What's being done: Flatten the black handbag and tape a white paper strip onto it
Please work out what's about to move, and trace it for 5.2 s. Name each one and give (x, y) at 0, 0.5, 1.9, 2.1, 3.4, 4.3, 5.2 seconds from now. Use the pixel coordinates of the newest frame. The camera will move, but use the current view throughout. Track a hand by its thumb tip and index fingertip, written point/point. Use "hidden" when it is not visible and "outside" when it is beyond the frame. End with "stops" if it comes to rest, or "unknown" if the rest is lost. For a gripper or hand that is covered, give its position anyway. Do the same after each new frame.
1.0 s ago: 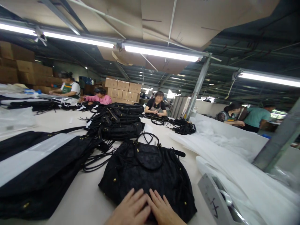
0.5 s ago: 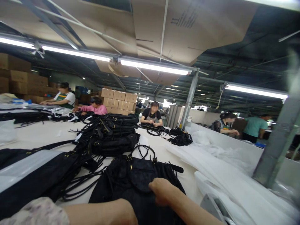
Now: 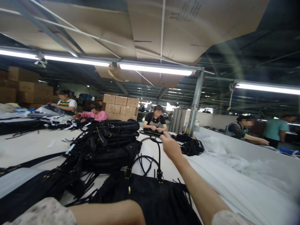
black handbag: (143, 200) (144, 198) (141, 199) (140, 197) (147, 192) (145, 193) (131, 186)
left hand: outside/(147, 220) (152, 175)/(147, 173) (146, 166)/(147, 165) (148, 161)/(147, 160) (152, 150)/(151, 149) stops
right hand: (167, 139)/(163, 136) (163, 172)/(161, 178) (159, 165)/(158, 162) (162, 160)/(160, 159) outside outside unknown

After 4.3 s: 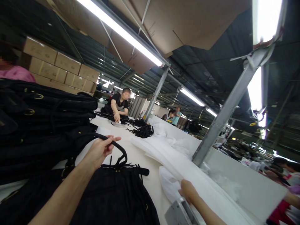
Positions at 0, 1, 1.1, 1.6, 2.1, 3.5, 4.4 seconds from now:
black handbag: (96, 200) (69, 197) (63, 199) (61, 199) (70, 194) (60, 196) (62, 196)
small white paper strip: hidden hidden (114, 157) (116, 143) (118, 142) (116, 137) (114, 138)
left hand: (113, 138)/(112, 138) (115, 139)/(113, 139) (113, 139)/(111, 139) (113, 138)/(110, 138) (113, 139)/(111, 138) (107, 135)/(105, 142) (102, 135)/(105, 137)

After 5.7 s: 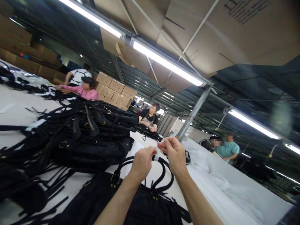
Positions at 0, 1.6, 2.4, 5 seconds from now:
small white paper strip: (157, 156) (141, 150) stops
long wide white wrapping strip: (140, 153) (134, 170) outside outside
left hand: (152, 153)/(156, 157) (132, 171)/(128, 177) (131, 216)/(130, 219) unknown
right hand: (164, 139)/(165, 143) (137, 161)/(138, 166) outside outside

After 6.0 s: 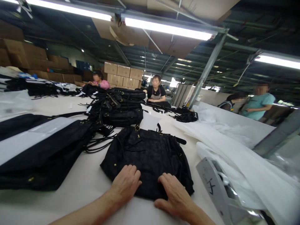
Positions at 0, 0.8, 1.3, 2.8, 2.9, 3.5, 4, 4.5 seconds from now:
black handbag: (146, 161) (151, 163) (145, 143) (149, 138) (150, 137) (153, 138) (150, 138) (150, 141)
left hand: (139, 181)/(137, 180) (120, 155)/(117, 159) (116, 137)/(114, 141) (146, 149)/(144, 152) (146, 149)/(144, 152) (158, 152)/(156, 152) (160, 156)/(157, 153) (153, 159)/(150, 154)
right hand: (157, 203)/(159, 186) (159, 195)/(164, 182) (157, 165)/(163, 156) (168, 160)/(169, 157) (166, 158)/(171, 160) (160, 155)/(165, 154) (165, 155)/(169, 156) (165, 161)/(164, 159)

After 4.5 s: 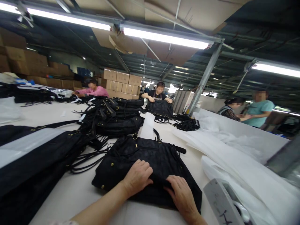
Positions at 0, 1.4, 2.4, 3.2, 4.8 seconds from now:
black handbag: (146, 169) (145, 171) (141, 169) (138, 169) (142, 158)
left hand: (152, 181)/(148, 175) (114, 193)/(123, 188) (162, 203)/(172, 186) (160, 203)/(173, 194) (105, 193)/(110, 191)
right hand: (166, 184)/(165, 180) (175, 198)/(165, 195) (182, 207)/(166, 197) (201, 216)/(187, 196) (117, 173)/(120, 178)

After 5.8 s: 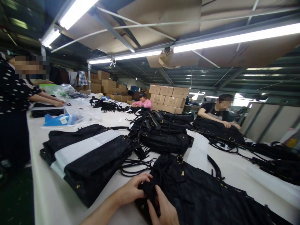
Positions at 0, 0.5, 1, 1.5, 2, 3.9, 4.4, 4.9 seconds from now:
black handbag: (199, 195) (198, 196) (203, 197) (201, 205) (204, 204) (192, 197) (181, 179) (181, 179)
long wide white wrapping strip: (199, 153) (199, 153) (199, 153) (199, 153) (199, 153) (199, 153) (203, 149) (208, 145)
left hand: (148, 198)/(151, 190) (152, 179)/(153, 185) (165, 167)/(166, 164) (151, 176)/(151, 169) (160, 166)/(158, 170) outside/(195, 213) unknown
right hand: (151, 201)/(154, 186) (152, 202)/(143, 188) (151, 203)/(140, 190) (155, 210)/(141, 188) (152, 218)/(137, 192) outside unknown

